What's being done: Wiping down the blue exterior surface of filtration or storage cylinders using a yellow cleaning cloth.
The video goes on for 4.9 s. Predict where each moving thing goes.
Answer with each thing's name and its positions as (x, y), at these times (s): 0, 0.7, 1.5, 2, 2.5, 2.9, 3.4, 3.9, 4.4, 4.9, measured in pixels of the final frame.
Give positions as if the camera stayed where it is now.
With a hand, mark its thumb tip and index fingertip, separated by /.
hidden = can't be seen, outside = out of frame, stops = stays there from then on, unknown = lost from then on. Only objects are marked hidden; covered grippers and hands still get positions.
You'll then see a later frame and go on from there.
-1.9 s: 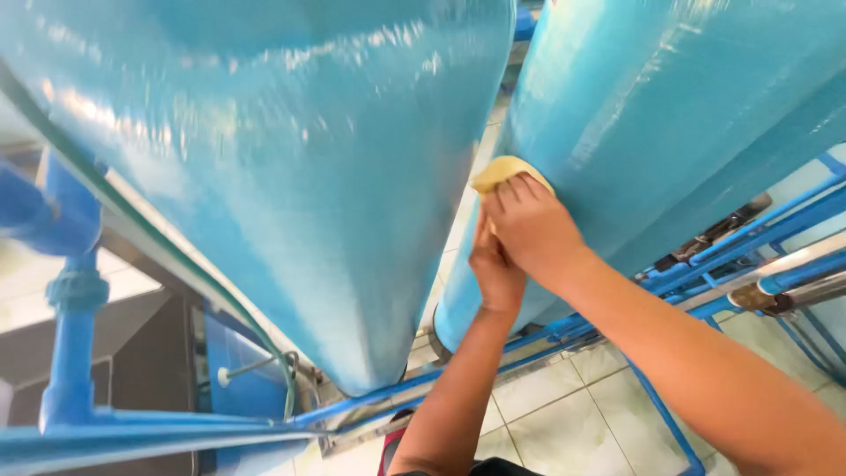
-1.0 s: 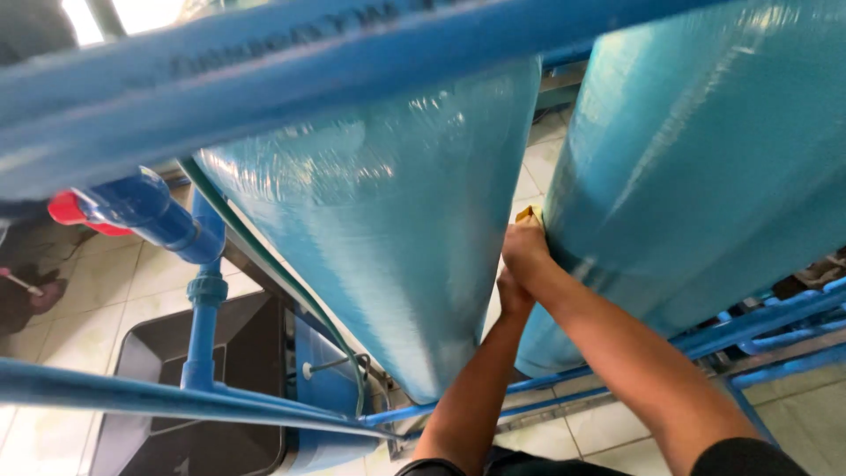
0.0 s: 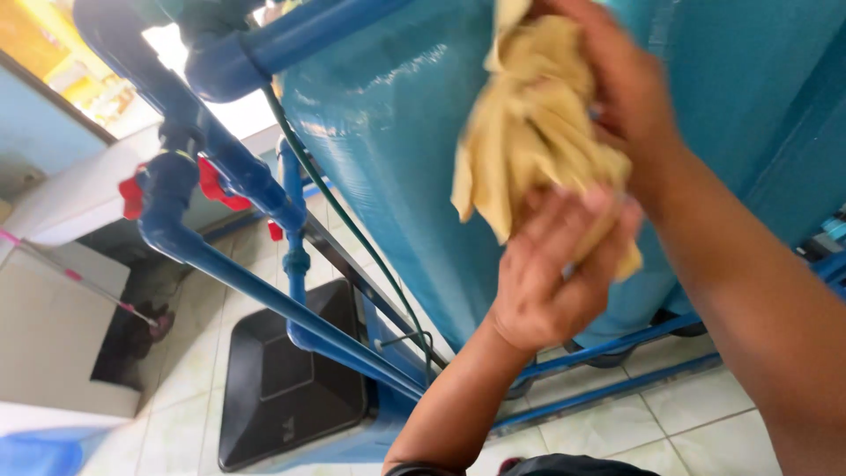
yellow cleaning cloth: (535, 132) outside (493, 255) (584, 147) (616, 199) (553, 287) (592, 220) (598, 238) (571, 301) (596, 241)
left hand: (618, 235)/(635, 220) (574, 14)/outside (475, 300)/(486, 264) (610, 211)/(582, 155) (631, 262)/(610, 214) (567, 349)/(554, 304) (616, 273)/(595, 233) (625, 294)/(603, 247) (585, 355)/(574, 308) (621, 282)/(588, 263)
right hand: (539, 84)/(542, 2) outside (486, 297)/(515, 260) (567, 185)/(572, 159) (555, 256)/(554, 227) (539, 330)/(538, 297) (560, 275)/(558, 260) (561, 295)/(556, 280) (539, 323)/(538, 309) (574, 302)/(566, 285)

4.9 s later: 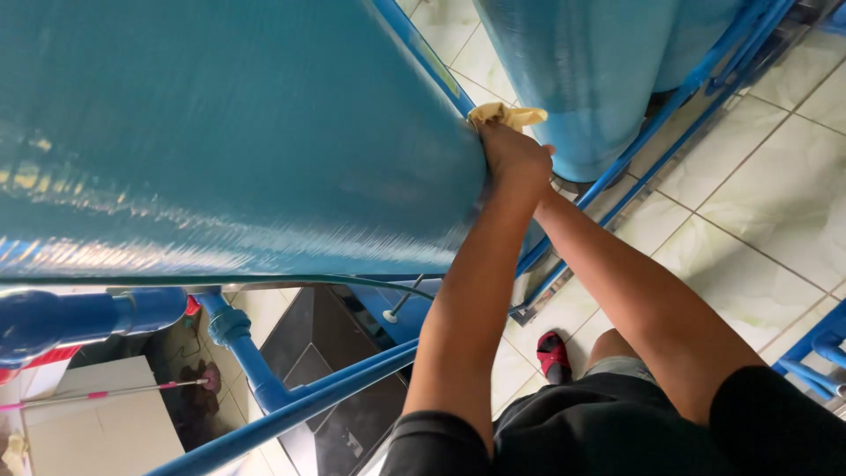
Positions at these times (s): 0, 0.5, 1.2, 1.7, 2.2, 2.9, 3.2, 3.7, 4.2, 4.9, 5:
yellow cleaning cloth: (502, 116) (527, 194) (540, 278) (546, 275) (561, 274) (554, 238) (532, 222) (497, 160) (520, 253) (495, 154) (504, 166)
left hand: (552, 152)/(508, 149) (565, 246)/(534, 206) (501, 306)/(493, 275) (462, 279)/(479, 269) (514, 282)/(496, 244) (535, 275)/(540, 254) (524, 272)/(522, 251) (540, 212)/(546, 199) (499, 322)/(507, 300) (521, 240)/(527, 224) (512, 256)/(522, 242)
right hand: (520, 198)/(504, 182) (497, 249)/(498, 225) (592, 249)/(573, 236) (604, 252)/(646, 227) (595, 236)/(586, 239) (577, 206)/(570, 200) (529, 236)/(536, 203) (500, 160)/(490, 159) (515, 269)/(521, 242) (499, 169)/(495, 158) (504, 191)/(503, 167)

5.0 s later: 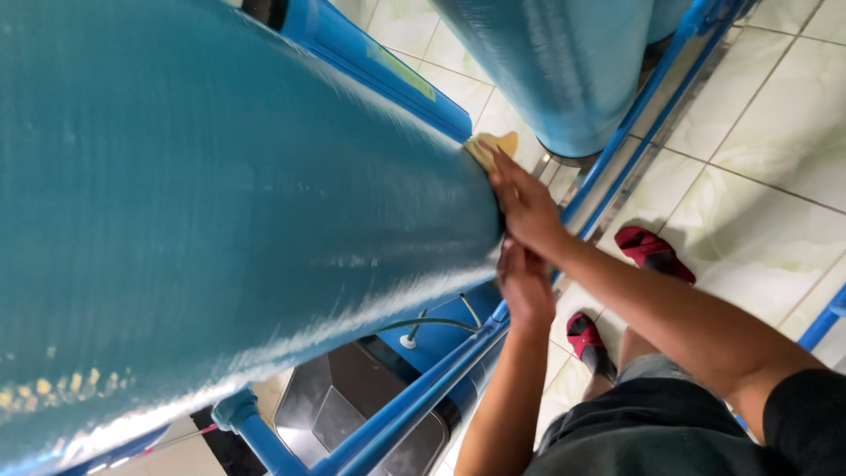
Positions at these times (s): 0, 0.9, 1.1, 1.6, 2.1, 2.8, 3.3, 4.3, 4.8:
yellow cleaning cloth: (489, 148) (516, 163) (523, 159) (539, 200) (537, 164) (529, 307) (91, 458) outside outside
left hand: (512, 243)/(522, 226) (538, 213)/(536, 194) (537, 200)/(539, 184) (536, 276)/(541, 262) (531, 211)/(537, 194) (543, 338)/(556, 319) outside outside outside
right hand: (491, 177)/(488, 150) (518, 160)/(516, 157) (494, 160)/(496, 156) (534, 212)/(540, 202) (535, 178)/(534, 175) (531, 284)/(523, 288) outside/(42, 438) outside outside

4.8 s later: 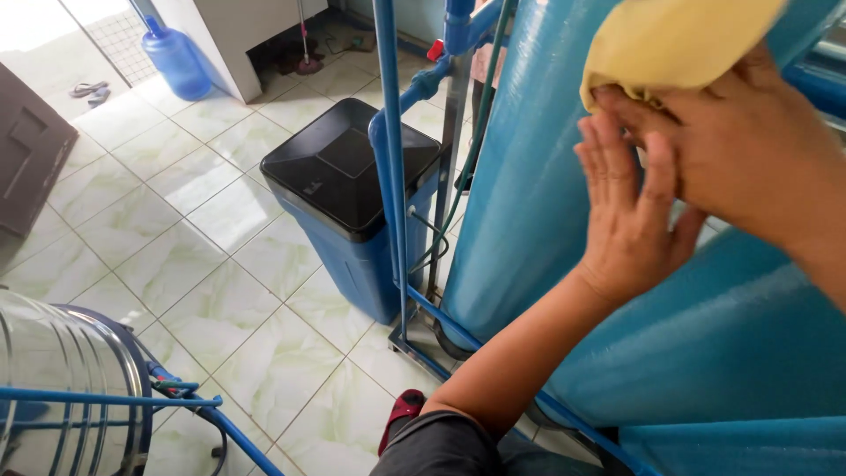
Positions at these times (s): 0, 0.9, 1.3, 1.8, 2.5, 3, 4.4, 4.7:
yellow cleaning cloth: (674, 46) (514, 63) (588, 147) (495, 118) (494, 65) (560, 178) (481, 176) (520, 221)
left hand: (707, 199)/(652, 142) (525, 122)/(411, 51) (532, 200)/(517, 163) (508, 169)/(439, 133) (487, 132)/(486, 114) (543, 228)/(544, 208) (486, 218)/(475, 205) (529, 257)/(517, 245)
right hand: (642, 152)/(613, 92) (475, 103)/(484, 89) (574, 216)/(518, 211) (547, 160)/(516, 140) (476, 113)/(485, 94) (575, 215)/(550, 198) (488, 205)/(477, 181) (543, 243)/(515, 226)

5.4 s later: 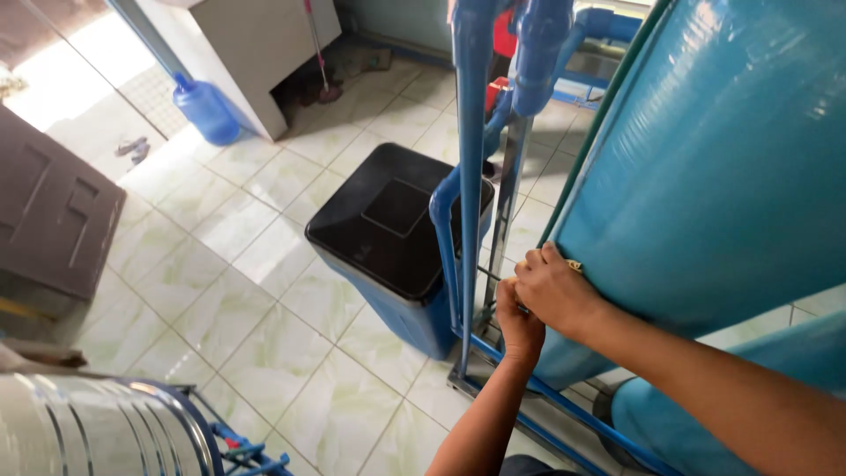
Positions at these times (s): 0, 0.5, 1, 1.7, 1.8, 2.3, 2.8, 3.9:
yellow cleaning cloth: (549, 275) (551, 275) (664, 334) (569, 252) (567, 251) (532, 249) (517, 233) (628, 218)
left hand: (538, 292)/(528, 289) (542, 303)/(533, 298) (657, 371)/(645, 358) (538, 278)/(529, 266) (533, 275)/(526, 266) (536, 272)/(536, 251) (528, 245)/(526, 225) (601, 247)/(603, 219)
right hand: (532, 289)/(535, 283) (535, 305)/(536, 285) (685, 372)/(670, 358) (537, 270)/(537, 265) (531, 268)/(531, 262) (536, 263)/(529, 254) (518, 228)/(521, 226) (626, 235)/(618, 223)

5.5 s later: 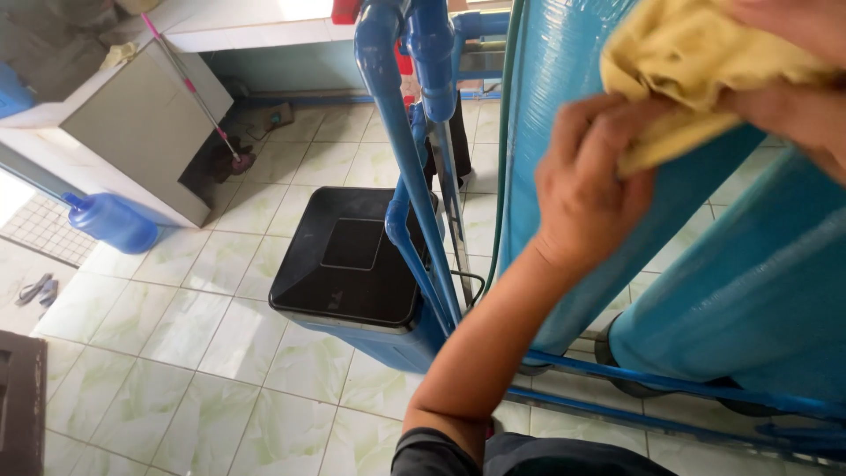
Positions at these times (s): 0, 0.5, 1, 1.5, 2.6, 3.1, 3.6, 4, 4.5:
yellow cleaning cloth: (694, 73) (590, 57) outside (570, 141) (566, 212) (625, 268) (665, 277) (565, 265) (530, 263)
left hand: (638, 142)/(649, 112) (553, 111)/(561, 54) (747, 162)/(825, 125) (527, 222)/(536, 199) (536, 279)/(543, 271) (631, 314)/(624, 295) (639, 323)/(631, 311) (568, 295)/(551, 282) (526, 295)/(515, 287)

